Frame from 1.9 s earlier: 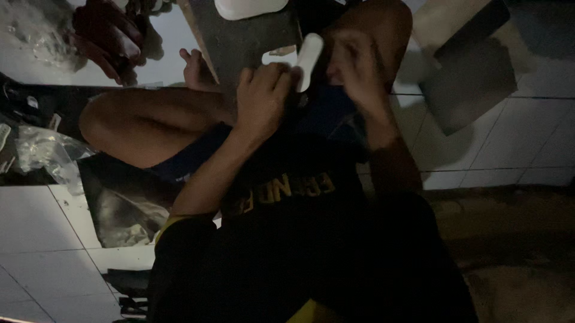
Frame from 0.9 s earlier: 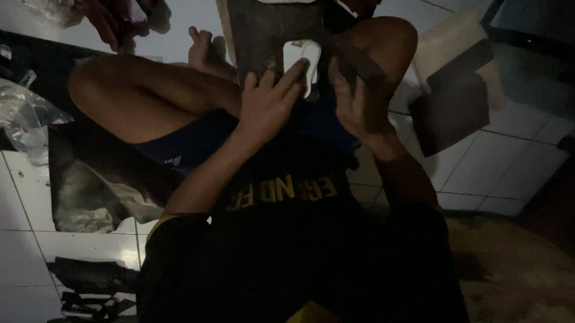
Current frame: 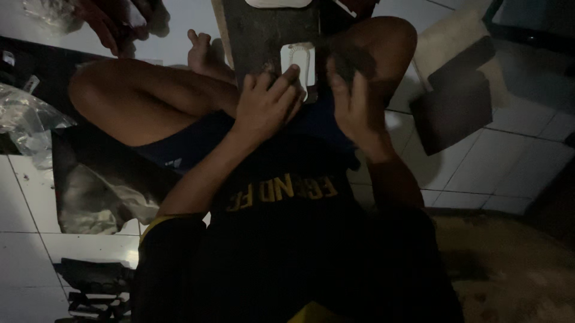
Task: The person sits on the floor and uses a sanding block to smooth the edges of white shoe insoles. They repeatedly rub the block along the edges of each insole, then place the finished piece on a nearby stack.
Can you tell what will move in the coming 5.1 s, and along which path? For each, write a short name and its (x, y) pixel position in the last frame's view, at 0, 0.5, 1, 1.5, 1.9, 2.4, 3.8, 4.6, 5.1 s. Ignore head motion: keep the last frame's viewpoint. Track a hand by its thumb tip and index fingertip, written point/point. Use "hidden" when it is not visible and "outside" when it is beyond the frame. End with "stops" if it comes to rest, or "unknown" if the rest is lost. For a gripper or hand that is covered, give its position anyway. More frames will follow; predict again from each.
small dark hammer: (350, 61) (341, 81) (348, 140) stops
white insole: (300, 72) (300, 74) (313, 76) (309, 85) (309, 82) (312, 85) (314, 90) (310, 92) (307, 90)
left hand: (297, 96)/(291, 88) (297, 95)/(292, 84) (297, 80)/(298, 63) (303, 82)/(301, 65) (304, 78)/(302, 65) (303, 81)/(299, 65) (303, 79)/(298, 67) (301, 82)/(296, 71) (301, 87)/(294, 70)
right hand: (338, 81)/(333, 67) (331, 99)/(330, 102) (345, 129)/(356, 124) (313, 73)/(319, 72) (311, 71)/(319, 73) (311, 71)/(317, 71) (308, 73)/(316, 71) (308, 75)/(320, 84) (307, 74)/(314, 73)

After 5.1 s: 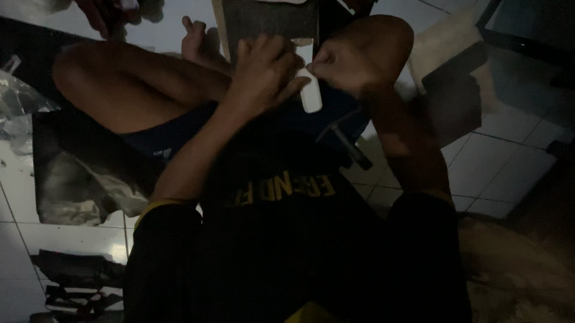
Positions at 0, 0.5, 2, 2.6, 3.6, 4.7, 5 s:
white insole: (309, 86) (305, 89) (299, 90) (297, 90) (297, 85) (302, 77) (304, 75)
right hand: (309, 70)/(315, 69) (306, 69)/(315, 70) (307, 68)/(317, 70) (309, 70)/(319, 71) (311, 66)/(321, 69) (316, 64)/(320, 56) (309, 62)/(314, 53)

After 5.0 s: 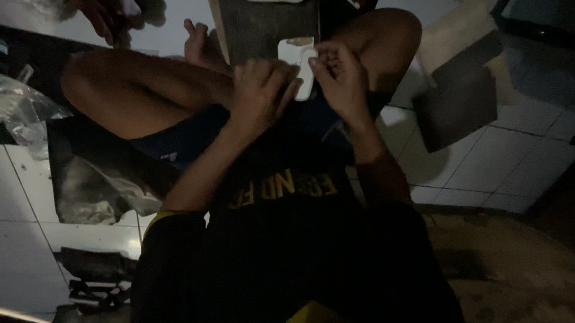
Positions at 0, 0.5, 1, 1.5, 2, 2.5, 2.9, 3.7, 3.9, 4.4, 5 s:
small dark hammer: (344, 135) (341, 128) (370, 106) (329, 75) (331, 66) (351, 71) (345, 77) hidden hidden hidden hidden
left hand: (297, 83)/(290, 71) (300, 86)/(304, 71) (306, 89)/(298, 79) (310, 91)/(307, 77) (301, 87)/(300, 87) (312, 96)/(304, 86) (303, 95)/(304, 84) unknown
right hand: (310, 60)/(315, 50) (331, 93)/(346, 70) (356, 119)/(357, 125) (323, 81)/(316, 71) (322, 77)/(322, 75) (334, 72)/(328, 68) (336, 85)/(332, 84) (341, 140)/(354, 133) (347, 141)/(358, 130) (337, 120)/(340, 104) (328, 120)/(336, 107)

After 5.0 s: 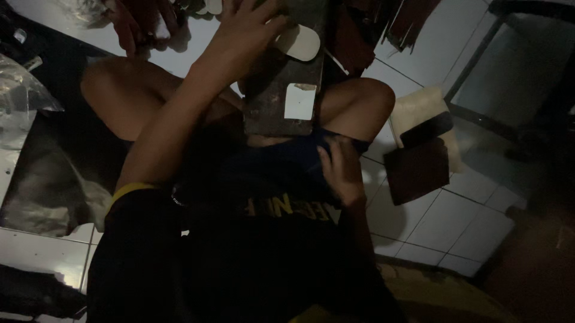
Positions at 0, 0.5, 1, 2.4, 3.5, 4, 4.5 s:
white insole: hidden (297, 97) (296, 106) (320, 102) (317, 110) stops
left hand: (269, 41)/(286, 21) (293, 95)/(295, 83) (291, 106)/(295, 93) (305, 110)/(313, 100) (305, 104)/(305, 92) (310, 105)/(306, 92) (310, 104)/(305, 93)
right hand: (319, 148)/(327, 138) (313, 100)/(316, 86) (305, 103)/(307, 93) (324, 88)/(319, 90) (315, 99)/(321, 100) stops

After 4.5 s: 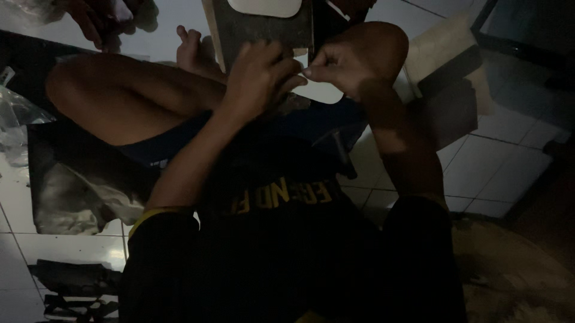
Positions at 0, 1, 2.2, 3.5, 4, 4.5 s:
white insole: (314, 89) (314, 92) (307, 96) (297, 97) (292, 98) (290, 98)

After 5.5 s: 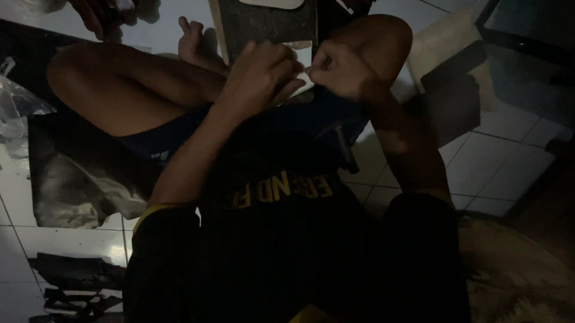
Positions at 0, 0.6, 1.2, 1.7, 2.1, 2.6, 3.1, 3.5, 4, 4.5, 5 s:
small dark hammer: (344, 142) (344, 142) (344, 142) (344, 142) (344, 142) (344, 142) (361, 120) (326, 71) (318, 90) (344, 67) (337, 75)
white insole: (293, 89) (295, 88) (308, 76) (312, 79) (315, 76) (318, 67) (299, 76) (299, 79) (301, 76) (298, 74) (296, 74)
left hand: (301, 80)/(298, 70) (298, 85)/(296, 76) (297, 84)/(302, 73) (303, 83)/(307, 76) (302, 84)/(311, 72) (294, 87)/(303, 74) (293, 100)/(292, 88) (293, 98)/(294, 83) (285, 104)/(288, 93) (292, 95)/(298, 75) (294, 96)/(298, 78)
right hand: (308, 71)/(316, 71) (309, 72)/(320, 71) (319, 56)/(316, 62) (317, 53)/(315, 57) (321, 47)/(316, 55) (351, 66)/(357, 52) (343, 132)/(348, 135) (312, 85)/(308, 75) (314, 97)/(310, 84) (323, 80)/(321, 76) (326, 87)/(322, 84)

